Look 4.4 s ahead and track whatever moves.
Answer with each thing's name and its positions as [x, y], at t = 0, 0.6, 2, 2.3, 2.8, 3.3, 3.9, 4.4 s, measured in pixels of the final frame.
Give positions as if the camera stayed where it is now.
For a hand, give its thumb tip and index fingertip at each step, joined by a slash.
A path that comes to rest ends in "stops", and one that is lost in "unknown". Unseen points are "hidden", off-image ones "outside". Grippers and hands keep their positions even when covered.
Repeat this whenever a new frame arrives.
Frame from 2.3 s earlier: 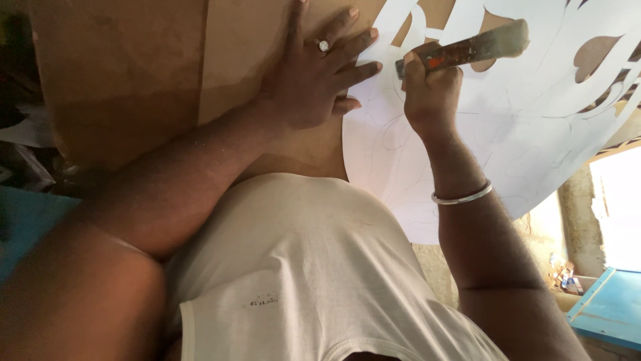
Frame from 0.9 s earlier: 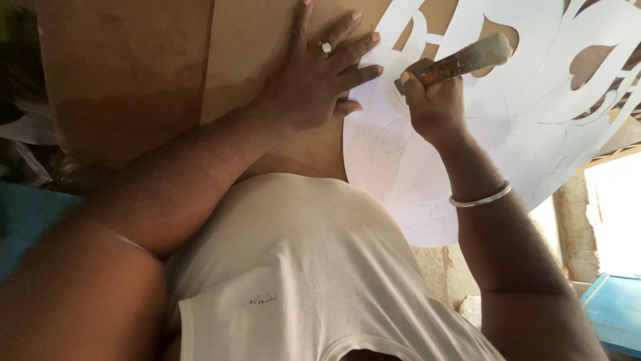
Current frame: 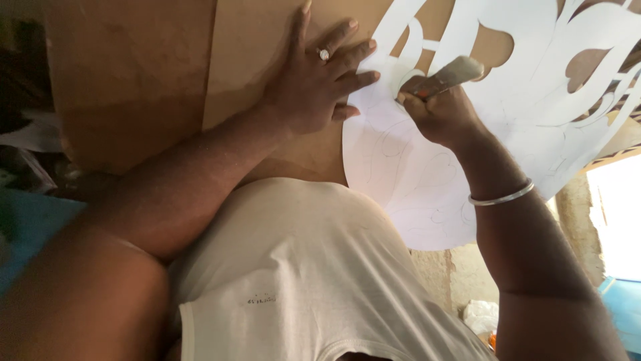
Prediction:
flat metal cutting knife: [441, 80] [433, 157] [499, 36] [495, 80] [470, 96] [475, 85] [475, 78] [473, 78]
round white paper stencil: [521, 122] [523, 99] outside [444, 40] stops
left hand: [356, 117]/[375, 73] [341, 115]/[352, 74] [366, 113]/[393, 90] [368, 108]/[393, 79] [372, 103]/[395, 81] [375, 105]/[394, 83] [373, 104]/[388, 87] [372, 103]/[386, 85]
right hand: [404, 97]/[402, 98] [413, 122]/[409, 119] outside [460, 53]/[459, 46] [426, 82]/[422, 83] [429, 75]/[420, 84] [428, 73]/[416, 87] [426, 72]/[414, 83]

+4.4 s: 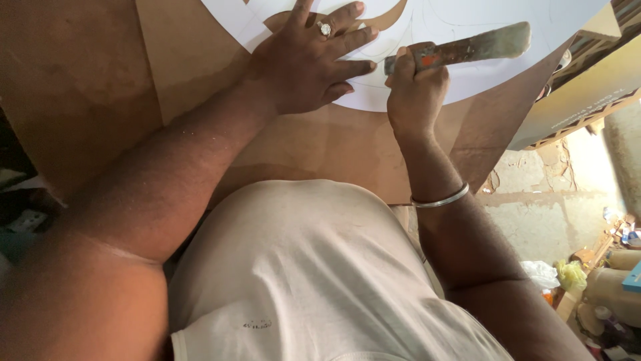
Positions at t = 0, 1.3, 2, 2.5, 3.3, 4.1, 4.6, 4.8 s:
flat metal cutting knife: [458, 51] [452, 52] [450, 52] [447, 53] [437, 56] [431, 61] stops
right hand: [406, 51]/[395, 65] [402, 55]/[392, 66] [398, 55]/[392, 65] [399, 57]/[394, 65] [391, 65]/[389, 71] [388, 74]/[389, 76] [393, 79]/[390, 78] [390, 80]/[389, 81]

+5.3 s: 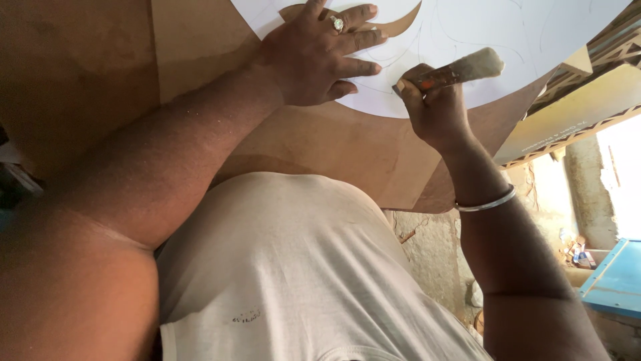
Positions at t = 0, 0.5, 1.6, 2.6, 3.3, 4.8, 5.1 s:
flat metal cutting knife: [448, 75] [453, 78] [457, 92] [447, 103] [466, 103] [449, 112] [461, 117]
round white paper stencil: [436, 22] [436, 22] [436, 22] [436, 22] [436, 22] outside outside
small white paper cutout scrap: hidden hidden hidden [380, 86] [340, 154] hidden hidden
left hand: [352, 93]/[376, 68] [353, 93]/[376, 68] [355, 90]/[376, 66] [365, 83]/[367, 75] [337, 163]/[334, 147] [331, 97]/[341, 65] [324, 94]/[332, 76]
right hand: [401, 83]/[403, 90] [406, 86]/[404, 92] [404, 92]/[402, 96] [399, 99]/[393, 95] [416, 95]/[413, 90] [409, 99]/[399, 94] [432, 100]/[422, 80]

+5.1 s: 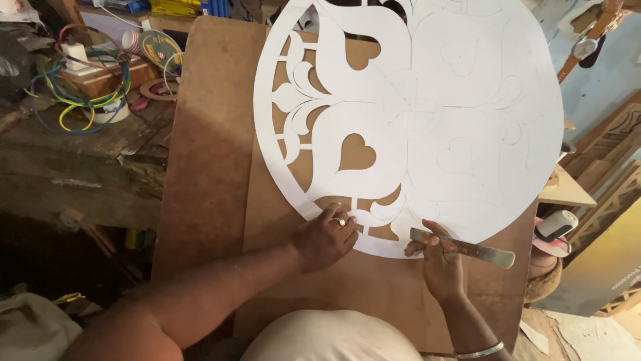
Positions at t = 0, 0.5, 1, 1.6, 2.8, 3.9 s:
flat metal cutting knife: [462, 248] [451, 264] [414, 239] [410, 232] [460, 241] [449, 229]
round white paper stencil: [411, 105] [410, 107] [414, 163] [414, 163] [405, 209] [398, 207]
left hand: [346, 241]/[350, 229] [347, 248]/[355, 237] [355, 235]/[363, 224] [356, 238]/[362, 227] [361, 255]/[363, 228] [368, 250]/[372, 224]
right hand: [432, 237]/[423, 224] [422, 232]/[421, 222] [401, 230]/[411, 198] [399, 228]/[408, 194] [434, 223]/[432, 198] [412, 219]/[409, 221]

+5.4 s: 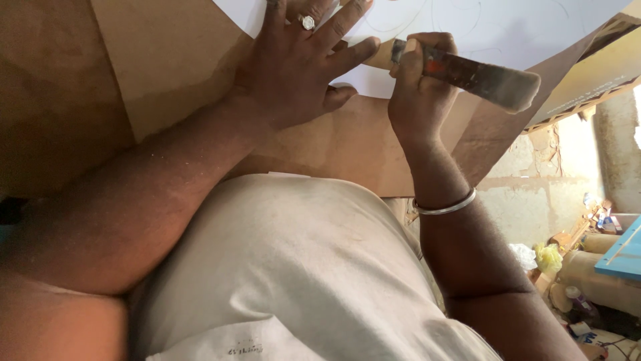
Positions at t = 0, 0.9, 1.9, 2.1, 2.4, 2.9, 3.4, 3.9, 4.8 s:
flat metal cutting knife: [464, 72] [484, 69] [476, 65] [475, 64] [477, 63] [473, 56] [484, 60] [480, 57] [476, 51]

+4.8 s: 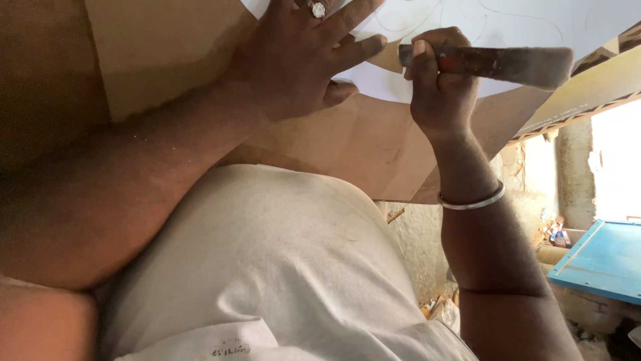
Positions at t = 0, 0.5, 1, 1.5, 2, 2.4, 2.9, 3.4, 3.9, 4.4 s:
flat metal cutting knife: [483, 62] [476, 68] [470, 72] [486, 96] [484, 61] [478, 60] [482, 57] [477, 57] [475, 58] [417, 148]
right hand: [424, 44]/[418, 47] [420, 48]/[415, 54] [415, 55]/[413, 57] [440, 67]/[440, 57] [418, 50]/[416, 50] [412, 48]/[410, 50] [413, 46]/[411, 49] [414, 43]/[412, 53] [412, 58]/[411, 62] [402, 104]/[408, 67]

